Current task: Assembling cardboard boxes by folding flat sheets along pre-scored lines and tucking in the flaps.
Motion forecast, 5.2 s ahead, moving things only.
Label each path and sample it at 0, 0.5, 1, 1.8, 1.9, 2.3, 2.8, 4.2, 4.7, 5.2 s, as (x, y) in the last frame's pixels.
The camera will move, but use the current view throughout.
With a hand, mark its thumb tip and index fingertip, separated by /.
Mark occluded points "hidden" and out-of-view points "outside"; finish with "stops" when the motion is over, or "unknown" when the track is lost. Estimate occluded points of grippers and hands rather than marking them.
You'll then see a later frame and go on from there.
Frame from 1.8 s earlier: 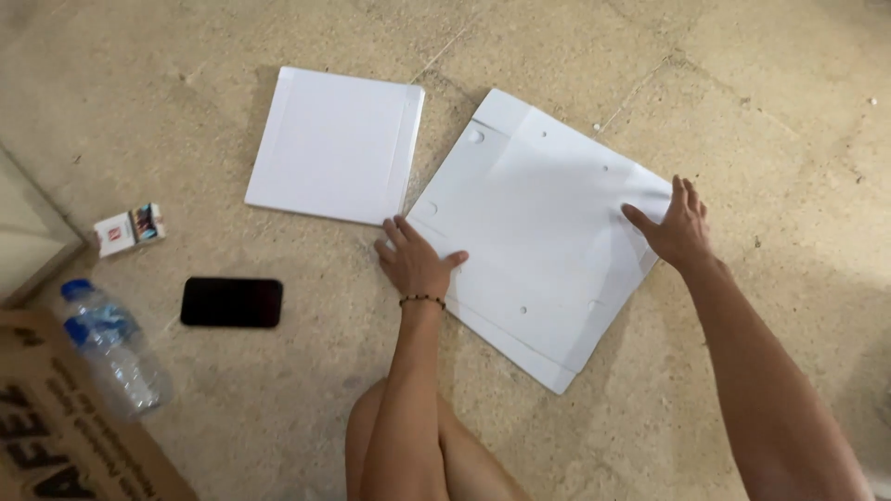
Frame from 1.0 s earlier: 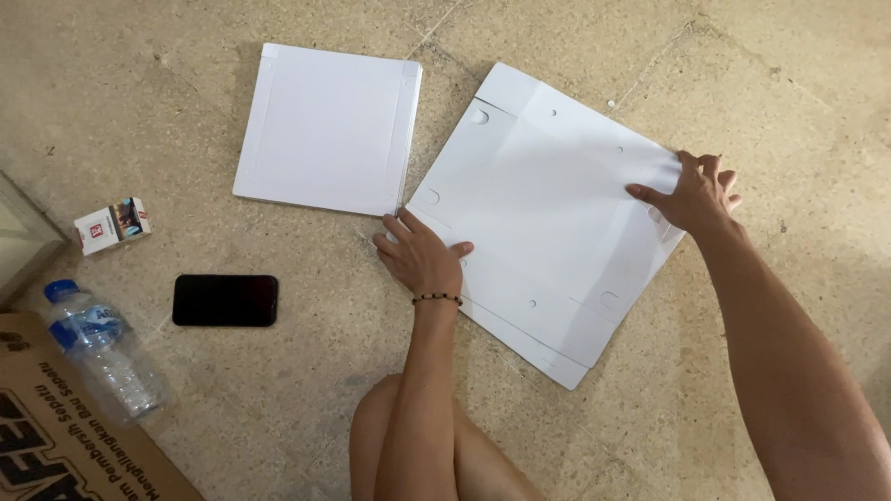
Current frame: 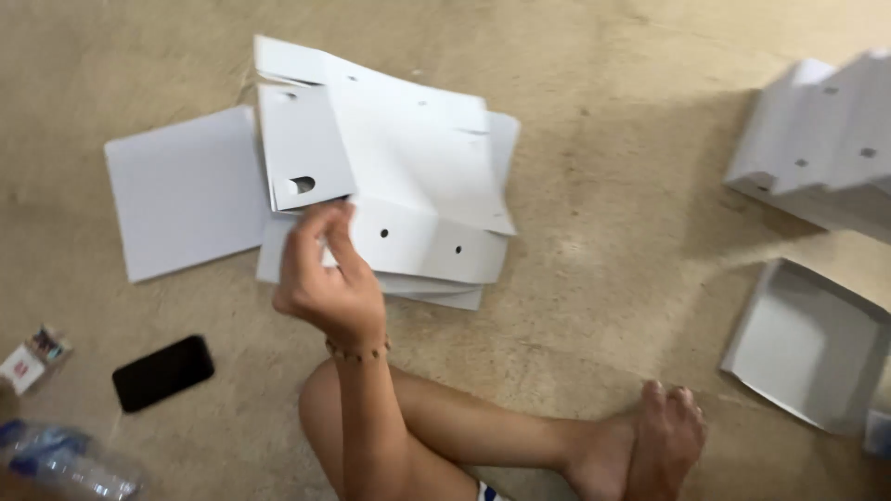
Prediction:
die-cut cardboard box blank, white outside and grey inside: (390, 164) (554, 290) (573, 289) (581, 276) (595, 274) (623, 284) (641, 272) (636, 294) (604, 275) (618, 277)
die-cut cardboard box blank, white outside and grey inside: (390, 188) (531, 282) (546, 279) (437, 158) (385, 44) (306, 140) (395, 186) (388, 186) stops
left hand: (330, 213)/(337, 212) (662, 384)/(659, 394) (623, 398)/(623, 370) (391, 191)/(369, 178) (192, 107)/(199, 73) (228, 230)/(235, 225) (328, 272)/(270, 281) (650, 381)/(638, 396) (636, 346)/(626, 353) (680, 346)/(658, 339)
right hand: (646, 394)/(639, 396) (681, 347)/(642, 332) (639, 357)/(631, 348) (643, 366)/(638, 357) (649, 364)/(645, 352) (688, 374)/(690, 351) (747, 362)/(754, 345) (694, 389)/(694, 369) (676, 371)/(690, 350) (681, 372)/(694, 356)

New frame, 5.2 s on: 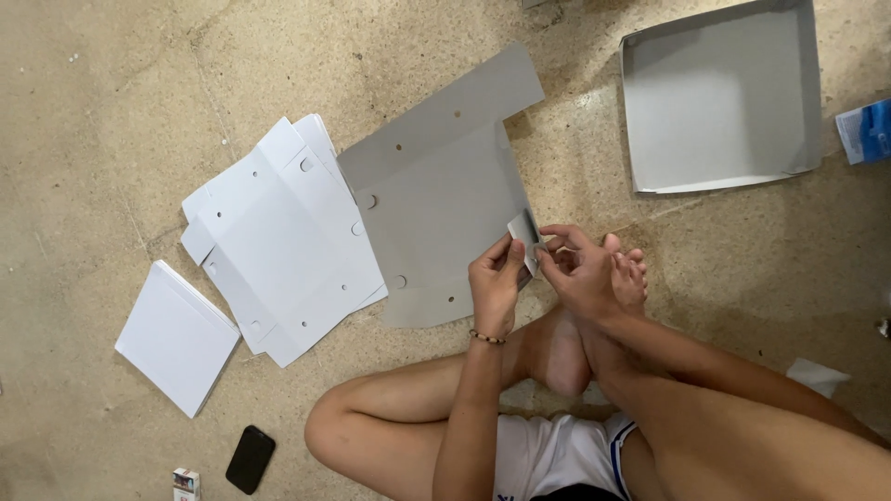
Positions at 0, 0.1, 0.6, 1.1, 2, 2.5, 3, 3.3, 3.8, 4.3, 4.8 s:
die-cut cardboard box blank, white outside and grey inside: (439, 209) (439, 209) (437, 210) (431, 211) (482, 196) (460, 199) (431, 210) (425, 219) (427, 220) (433, 216) (464, 201)
left hand: (525, 230)/(524, 227) (522, 234)/(520, 228) (526, 234)/(519, 226) (521, 244)/(510, 231) (450, 302)/(470, 297) (464, 303)/(439, 279) (402, 284)/(356, 251) (394, 300)/(347, 259) (399, 294)/(355, 257) (409, 292)/(364, 258) (406, 283)/(369, 253)
right hand: (540, 253)/(540, 232) (539, 254)/(541, 232) (534, 259)/(532, 247) (521, 287)/(517, 272) (525, 303)/(492, 271) (530, 281)/(514, 255) (537, 269)/(538, 243) (540, 279)/(533, 241) (550, 279)/(552, 254) (580, 265)/(581, 241) (579, 259)/(587, 227)

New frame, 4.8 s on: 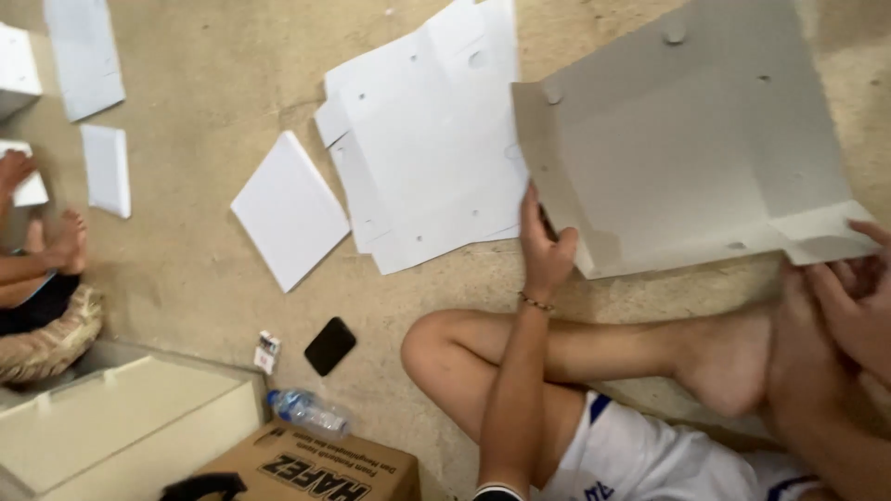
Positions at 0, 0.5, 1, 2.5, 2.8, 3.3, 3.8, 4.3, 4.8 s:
die-cut cardboard box blank, white outside and grey inside: (682, 146) (693, 149) (665, 145) (679, 173) (681, 172) (684, 173) (676, 171) (675, 141) (692, 189)
left hand: (567, 227)/(535, 180) (753, 283)/(777, 269) (808, 205)/(812, 180) (820, 221)/(845, 198) (823, 221)/(849, 201) (827, 229)/(854, 205) (821, 239)/(852, 200) (662, 269)/(680, 278) (570, 290)/(607, 292)
right hand: (813, 262)/(847, 225) (884, 248)/(876, 225) (809, 220)/(815, 154) (805, 221)/(806, 219) (799, 222)/(804, 223) (823, 226)/(813, 215) (830, 254)/(809, 230) (839, 252)/(857, 227) (790, 250)/(824, 213)

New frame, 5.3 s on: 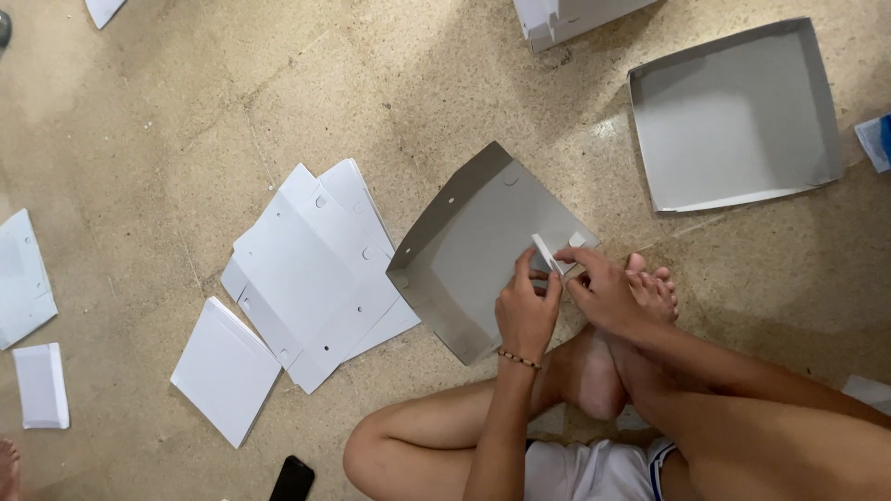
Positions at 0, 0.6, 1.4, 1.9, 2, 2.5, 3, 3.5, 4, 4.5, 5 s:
die-cut cardboard box blank, white outside and grey inside: (487, 250) (482, 263) (470, 267) (465, 273) (465, 273) (467, 272) (464, 273) (465, 274) (474, 276) (486, 277) (492, 281)
left hand: (554, 274)/(534, 250) (546, 294)/(525, 270) (518, 286)/(504, 279) (523, 273)/(526, 291) (521, 272)/(530, 303) (531, 272)/(539, 305) (556, 297)/(541, 289) (556, 291)/(540, 279) (563, 320)/(550, 302) (557, 282)/(536, 276) (538, 255)/(530, 229)
right hand: (572, 277)/(559, 250) (574, 280)/(571, 234) (564, 288)/(557, 266) (551, 294)/(540, 263) (551, 293)/(541, 265) (553, 288)/(543, 258) (553, 286)/(545, 264) (553, 279)/(548, 274) (548, 277)/(546, 267) (562, 270)/(562, 244) (573, 270)/(561, 233)

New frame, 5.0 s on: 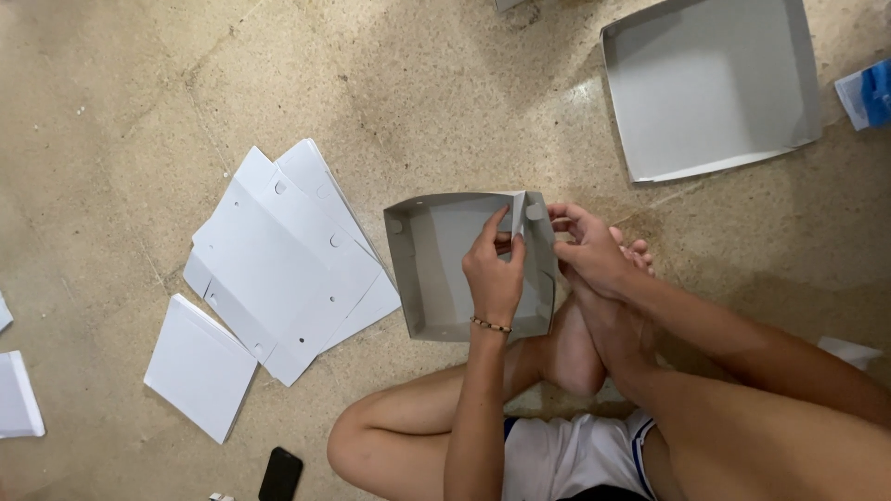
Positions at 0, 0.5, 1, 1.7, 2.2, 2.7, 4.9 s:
die-cut cardboard box blank, white outside and grey inside: (468, 266) (470, 263) (470, 264) (466, 268) (467, 269) (469, 270) (416, 272)
shallow white box lid with grey interior: (710, 86) (710, 86) (710, 86) (710, 86) (710, 86) (710, 86) (672, 92)
left hand: (515, 236)/(505, 209) (528, 237)/(517, 212) (530, 237)/(518, 210) (524, 238)/(512, 210) (515, 230)/(510, 208) (532, 232)/(516, 206) (404, 302)/(389, 280)
right hand: (552, 250)/(538, 210) (552, 253)/(538, 213) (552, 251)/(539, 212) (543, 248)/(535, 212) (547, 249)/(535, 214) (544, 253)/(534, 217) (751, 110)/(783, 162)

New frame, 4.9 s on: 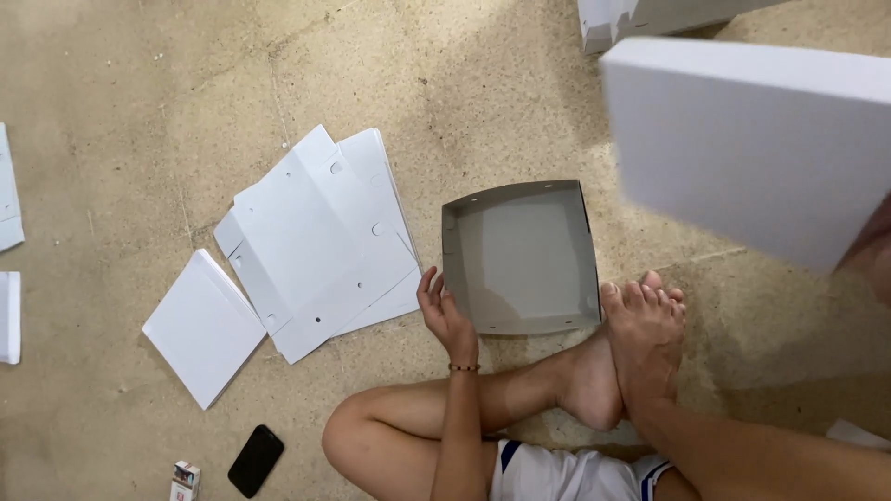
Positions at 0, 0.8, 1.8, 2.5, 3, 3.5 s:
die-cut cardboard box blank, white outside and grey inside: (519, 259) (519, 259) (519, 259) (527, 241) (525, 241) (519, 236)
shallow white box lid with grey interior: (759, 146) (536, 283) (517, 259) (516, 238) (515, 238) (506, 234)
left hand: (443, 295)/(432, 271) (468, 299)/(445, 282) (467, 319)/(460, 329) (463, 312)/(457, 310) (465, 310)/(460, 308) (466, 258)/(420, 235)
right hand: (840, 171)/(861, 223) (590, 267)/(617, 224) (587, 283)/(607, 268) (586, 284)/(600, 264) (590, 285)/(602, 258) (580, 272)/(574, 231)

